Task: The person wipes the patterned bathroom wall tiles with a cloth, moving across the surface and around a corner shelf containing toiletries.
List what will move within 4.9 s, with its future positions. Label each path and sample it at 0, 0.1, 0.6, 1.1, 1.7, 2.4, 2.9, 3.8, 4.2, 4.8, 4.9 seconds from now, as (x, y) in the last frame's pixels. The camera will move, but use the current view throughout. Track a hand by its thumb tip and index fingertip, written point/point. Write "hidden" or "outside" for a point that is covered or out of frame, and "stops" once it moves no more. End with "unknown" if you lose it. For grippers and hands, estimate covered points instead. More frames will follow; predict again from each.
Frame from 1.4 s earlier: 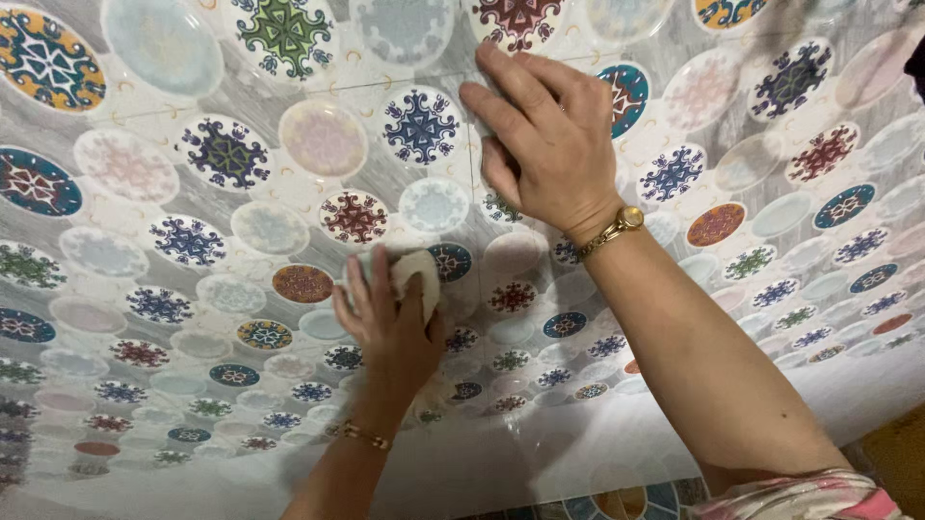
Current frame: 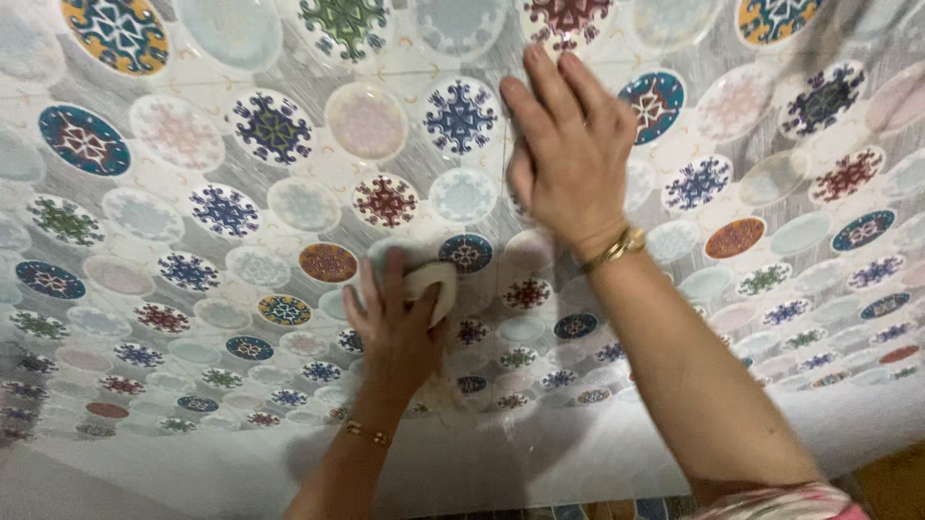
off-white cleaning cloth: (431, 303) (433, 299) (409, 278) (437, 289) (433, 312) (415, 287) (406, 311) (406, 331) (422, 313) (482, 318) (481, 300)
left hand: (448, 316)/(439, 290) (447, 307)/(438, 284) (420, 296)/(405, 257) (451, 298)/(442, 269) (445, 317)/(438, 294) (442, 301)/(423, 274) (421, 322)/(396, 295) (425, 337)/(403, 315) (440, 316)/(421, 293) (491, 331)/(492, 302) (486, 316)/(486, 290)
right hand: (522, 140)/(512, 73) (515, 157)/(519, 82) (504, 188)/(531, 119) (506, 188)/(530, 120) (504, 189)/(522, 122) (501, 189)/(518, 122) (500, 192)/(517, 129) (567, 202)/(594, 140) (601, 203)/(632, 143) (629, 202)/(670, 142) (630, 206)/(673, 146)

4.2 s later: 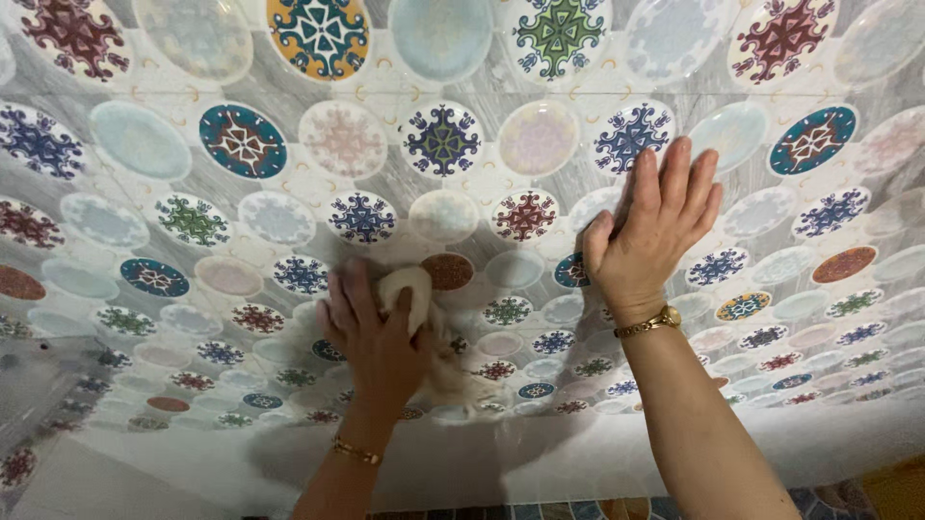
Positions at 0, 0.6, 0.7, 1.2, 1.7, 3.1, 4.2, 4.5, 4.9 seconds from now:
off-white cleaning cloth: (413, 311) (475, 318) (475, 299) (427, 301) (417, 298) (562, 289) (817, 285) (823, 283) (792, 289)
left hand: (432, 315)/(414, 290) (484, 331)/(486, 302) (479, 317)/(482, 289) (440, 316)/(427, 292) (430, 308)/(416, 281) (563, 314)/(573, 267) (673, 310)/(709, 294) (680, 323)/(720, 297) (688, 315)/(726, 288)
right hand: (610, 210)/(651, 150) (639, 211)/(689, 152) (639, 215)/(692, 156) (482, 263)/(505, 210) (465, 267)/(474, 222) (581, 273)/(608, 227) (847, 248)/(874, 219) (893, 239)/(924, 210) (838, 251)/(854, 226)

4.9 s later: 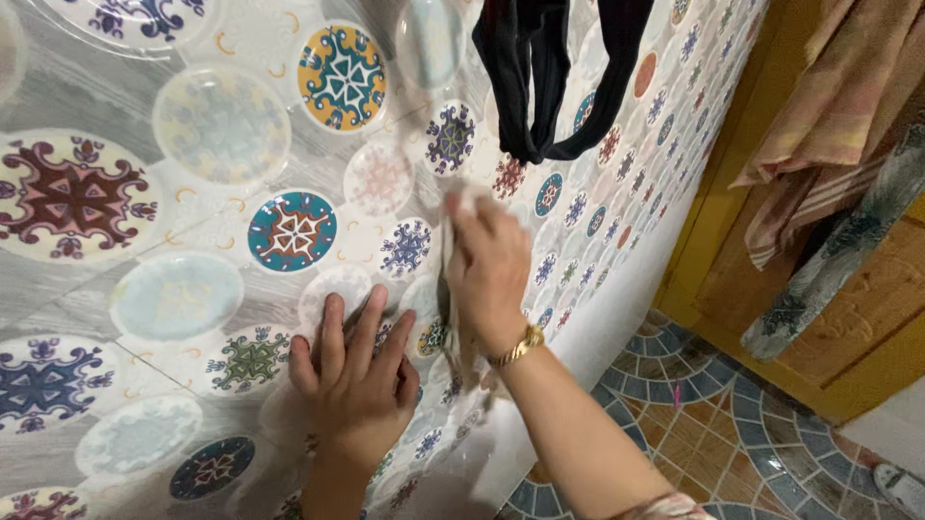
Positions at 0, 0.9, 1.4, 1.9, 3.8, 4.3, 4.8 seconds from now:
off-white cleaning cloth: (455, 282) (429, 296) (395, 273) (298, 27) outside outside outside
left hand: (399, 360)/(406, 319) (383, 358)/(367, 307) (381, 377)/(372, 332) (226, 317)/(146, 226) unknown
right hand: (464, 230)/(455, 208) (427, 275)/(409, 251) (367, 293)/(357, 242) (308, 12)/outside outside outside unknown

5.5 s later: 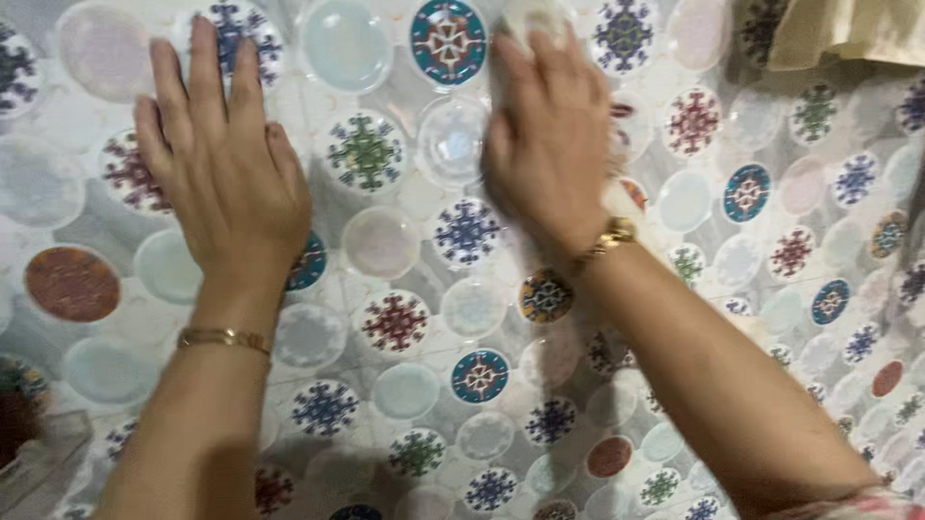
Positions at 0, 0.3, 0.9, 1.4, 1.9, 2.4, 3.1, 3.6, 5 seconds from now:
off-white cleaning cloth: (578, 144) (427, 253) (300, 230) (293, 96) (278, 120) (251, 91) (363, 300) (586, 254) (625, 368)
left hand: (271, 129)/(248, 54) (195, 179)/(156, 96) (131, 260)/outside (185, 240)/(91, 163) (176, 248)/(81, 165) (166, 283)/(135, 225) (183, 355)/(105, 291) (330, 399)/(280, 345) (522, 375)/(514, 326)
right hand: (495, 123)/(486, 52) (361, 254)/(299, 225) (130, 252)/(26, 195) (106, 51)/(66, 15) (106, 109)/(82, 89) (101, 98)/(26, 26) (265, 329)/(190, 306) (554, 231)/(564, 194) (598, 381)/(576, 348)

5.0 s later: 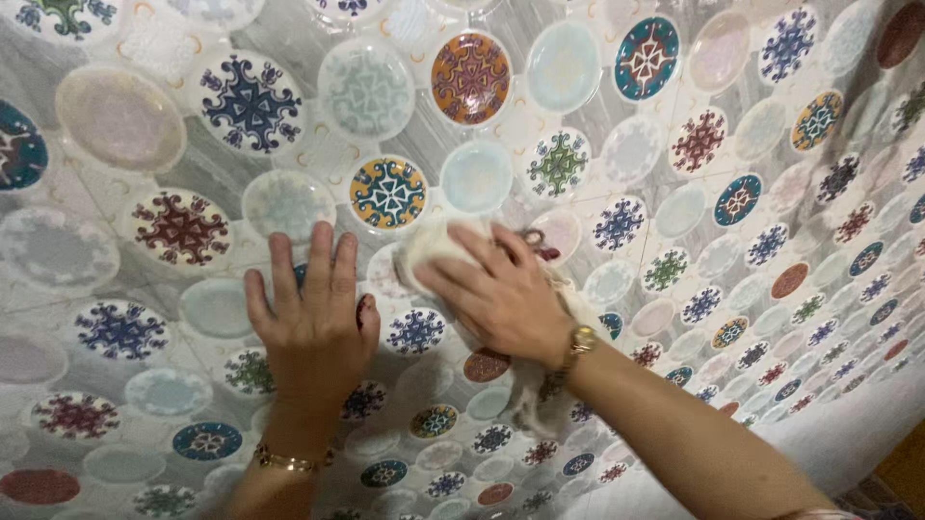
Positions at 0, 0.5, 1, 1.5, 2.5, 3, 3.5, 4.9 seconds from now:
off-white cleaning cloth: (491, 282) (469, 252) (304, 283) (105, 493) outside outside (62, 358) (60, 407)
left hand: (364, 299)/(345, 242) (348, 329)/(331, 271) (247, 375)/(188, 326) (26, 518)/outside outside (23, 397)/outside (122, 386)/(35, 323) (69, 381)/outside
right hand: (461, 297)/(432, 262) (420, 267)/(407, 234) (262, 310)/(208, 270) (72, 468)/(48, 429) (258, 351)/(230, 334) (264, 350)/(245, 343) (258, 359)/(235, 353) (268, 361)/(253, 359)

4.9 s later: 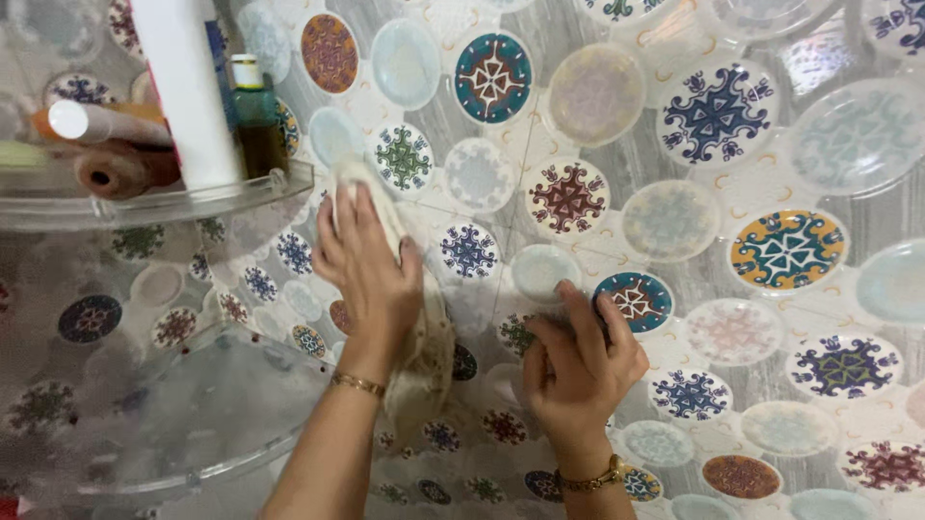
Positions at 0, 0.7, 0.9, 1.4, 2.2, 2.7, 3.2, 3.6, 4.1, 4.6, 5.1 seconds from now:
off-white cleaning cloth: (397, 267) (371, 285) (348, 300) (363, 320) (355, 310) (391, 314) (374, 276) (431, 264) (429, 295) (436, 304) (462, 294)
left hand: (411, 253)/(366, 201) (393, 264)/(326, 227) (352, 263)/(288, 235) (346, 280)/(314, 260) (323, 280)/(286, 258) (395, 300)/(364, 267) (402, 294)/(381, 260) (447, 311)/(444, 265) (440, 333)/(439, 292) (450, 351)/(445, 295) (476, 344)/(469, 278)
right hand: (542, 340)/(533, 330) (528, 342)/(518, 332) (502, 332)/(492, 325) (461, 332)/(450, 323) (458, 338)/(445, 334) (454, 345)/(446, 335) (458, 348)/(449, 342) (469, 349)/(464, 342) (498, 354)/(491, 344) (499, 356)/(495, 348) (496, 358)/(496, 350)

